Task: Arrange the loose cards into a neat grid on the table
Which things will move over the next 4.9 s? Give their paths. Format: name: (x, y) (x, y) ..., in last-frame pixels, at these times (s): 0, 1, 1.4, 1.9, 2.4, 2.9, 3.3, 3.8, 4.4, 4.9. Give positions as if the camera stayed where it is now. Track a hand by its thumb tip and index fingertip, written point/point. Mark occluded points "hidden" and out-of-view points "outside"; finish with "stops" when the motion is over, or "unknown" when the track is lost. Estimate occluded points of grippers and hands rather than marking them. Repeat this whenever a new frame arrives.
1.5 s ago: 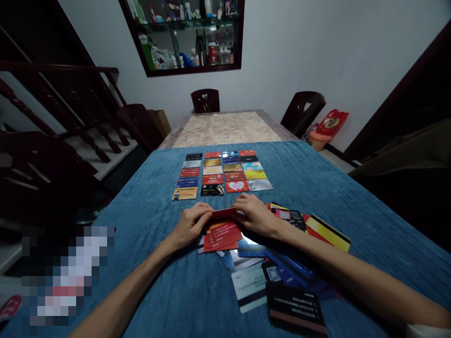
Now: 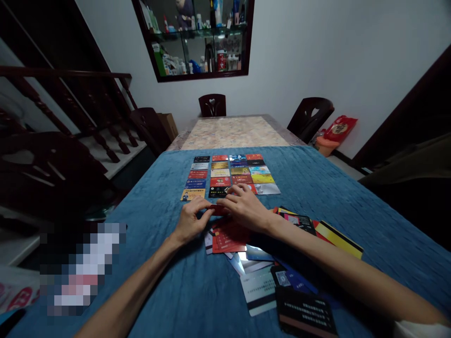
red card with gold lettering: (218, 207) (219, 208) (219, 205) (221, 202) (221, 201) (224, 200) (226, 199) (224, 180) (219, 158) (220, 155)
left hand: (212, 209)/(215, 211) (209, 211)/(218, 204) (208, 207)/(214, 201) (209, 206)/(214, 200) (210, 208)/(215, 195) (212, 209)/(216, 191) (214, 207)/(220, 191) (212, 187)/(218, 176) (210, 164)/(213, 162) (212, 160)/(215, 159)
right hand: (223, 208)/(218, 205) (230, 208)/(223, 201) (227, 208)/(222, 198) (231, 203)/(223, 196) (233, 201)/(224, 193) (234, 203)/(226, 192) (236, 205)/(229, 191) (233, 187)/(229, 175) (227, 162)/(225, 159) (227, 159)/(224, 156)

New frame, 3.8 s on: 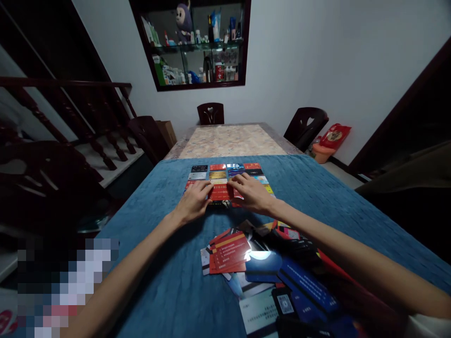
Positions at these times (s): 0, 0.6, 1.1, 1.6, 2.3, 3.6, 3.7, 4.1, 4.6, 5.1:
red card with gold lettering: (222, 192) (217, 170) (218, 166) stops
left hand: (210, 199)/(216, 187) (208, 175)/(211, 172) (210, 170)/(213, 168) (210, 170)/(212, 170) (211, 171)/(213, 170) (216, 177)/(219, 176) (219, 182)/(222, 181) (235, 203)/(239, 201) (268, 249)/(280, 242) (287, 286)/(311, 280)
right hand: (231, 199)/(227, 187) (225, 173)/(223, 169) (225, 168)/(222, 165) (224, 169)/(222, 168) (226, 169)/(224, 167) (233, 175)/(233, 175) (235, 180)/(236, 180) (249, 195)/(249, 196) (276, 223)/(274, 223) (295, 245)/(289, 241)

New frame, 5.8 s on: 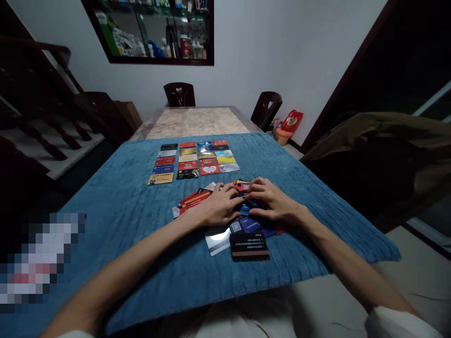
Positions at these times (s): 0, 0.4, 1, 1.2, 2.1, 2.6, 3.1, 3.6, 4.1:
dark blue card: (248, 207) (246, 203) (244, 195) (243, 191) (240, 190) (237, 189) (237, 186) (226, 182) (197, 173)
left hand: (240, 213)/(244, 204) (242, 212)/(236, 204) (236, 198)/(236, 199) (231, 194)/(239, 194) (226, 192)/(238, 183) (223, 190)/(236, 181) (222, 191)/(232, 178) (209, 189)/(219, 171) (185, 182)/(192, 164)
right hand: (248, 214)/(244, 204) (249, 214)/(241, 203) (251, 199)/(243, 198) (250, 196)/(243, 192) (250, 193)/(239, 182) (250, 192)/(240, 178) (248, 192)/(241, 176) (234, 188)/(229, 173) (205, 181)/(201, 165)

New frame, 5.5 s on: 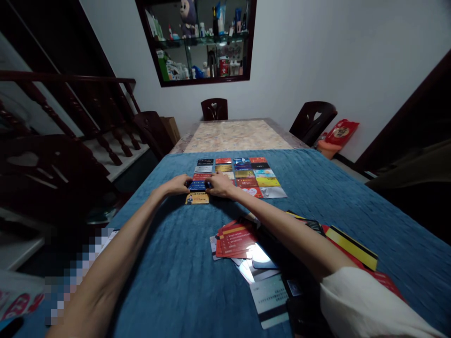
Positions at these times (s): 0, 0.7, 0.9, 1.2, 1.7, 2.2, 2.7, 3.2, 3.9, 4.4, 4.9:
black card with light lettering: hidden hidden hidden hidden hidden (301, 231) (301, 231) (301, 231) (310, 235) stops
left hand: (189, 191)/(195, 187) (191, 191)/(194, 190) (191, 190)/(195, 189) (191, 190)/(195, 188) (189, 186)/(193, 184) (197, 183)/(199, 180) (247, 201)/(247, 206) (304, 242)/(295, 233) (303, 248)/(294, 239) (303, 246)/(294, 243) (301, 235)/(295, 240)
right hand: (207, 191)/(207, 185) (210, 189)/(209, 186) (210, 190)/(208, 187) (211, 189)/(208, 188) (218, 185)/(211, 183) (243, 182)/(239, 183) (283, 205)/(279, 204) (310, 231)/(301, 220) (316, 248)/(303, 229) (318, 246)/(306, 232) (318, 231)/(308, 229)

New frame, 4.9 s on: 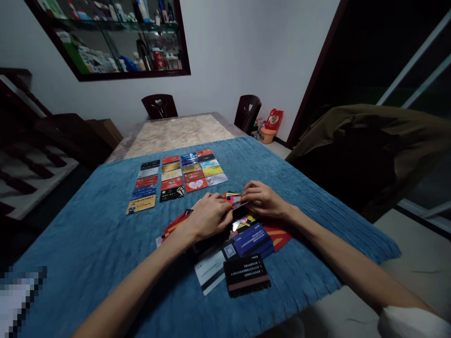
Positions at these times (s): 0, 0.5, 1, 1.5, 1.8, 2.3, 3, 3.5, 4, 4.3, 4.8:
black card with light lettering: (238, 207) (235, 196) (232, 200) (228, 198) (227, 196) (228, 193) (196, 182) (164, 171) (147, 164) stops
left hand: (231, 212)/(230, 217) (221, 203)/(233, 199) (217, 203)/(229, 197) (216, 197)/(225, 193) (216, 196)/(224, 191) (215, 199)/(223, 188) (187, 193)/(195, 175) (156, 182)/(162, 170) (139, 174)/(145, 166) (138, 172)/(144, 166) (141, 173)/(148, 168)
right hand: (243, 204)/(238, 205) (243, 200)/(236, 195) (244, 199)/(233, 193) (241, 200)/(230, 189) (241, 196)/(230, 186) (240, 196)/(233, 185) (210, 185)/(200, 173) (179, 177)/(171, 167) (161, 169)/(156, 161) (158, 167)/(154, 162) (159, 168)/(157, 166)

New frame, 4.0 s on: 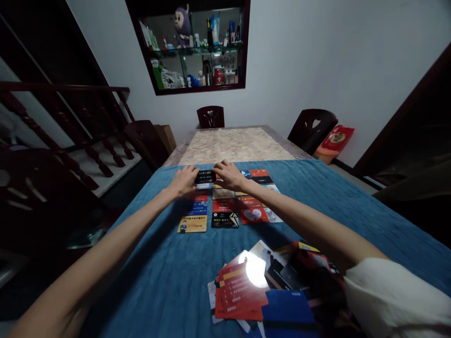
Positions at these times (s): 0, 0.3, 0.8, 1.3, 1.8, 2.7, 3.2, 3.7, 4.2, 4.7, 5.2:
red card with gold stripe: (241, 288) (241, 288) (241, 288) (241, 288) (241, 288) (241, 288) (241, 288) (241, 288) (240, 287) (244, 284) (247, 275)
left hand: (194, 184)/(200, 176) (192, 180)/(198, 174) (192, 180)/(198, 176) (193, 180)/(198, 177) (192, 179)/(198, 174) (214, 197)/(218, 195) (232, 240)/(237, 230) (241, 297)/(244, 274) (241, 300)/(246, 274) (241, 298)/(246, 283) (237, 283)/(242, 278)
right hand: (215, 183)/(211, 173) (211, 179)/(207, 172) (209, 179)/(207, 175) (210, 179)/(207, 175) (210, 178)/(208, 175) (228, 199)/(225, 195) (246, 244)/(240, 231) (256, 297)/(246, 270) (257, 300)/(246, 271) (260, 301)/(252, 277) (256, 283)/(252, 272)

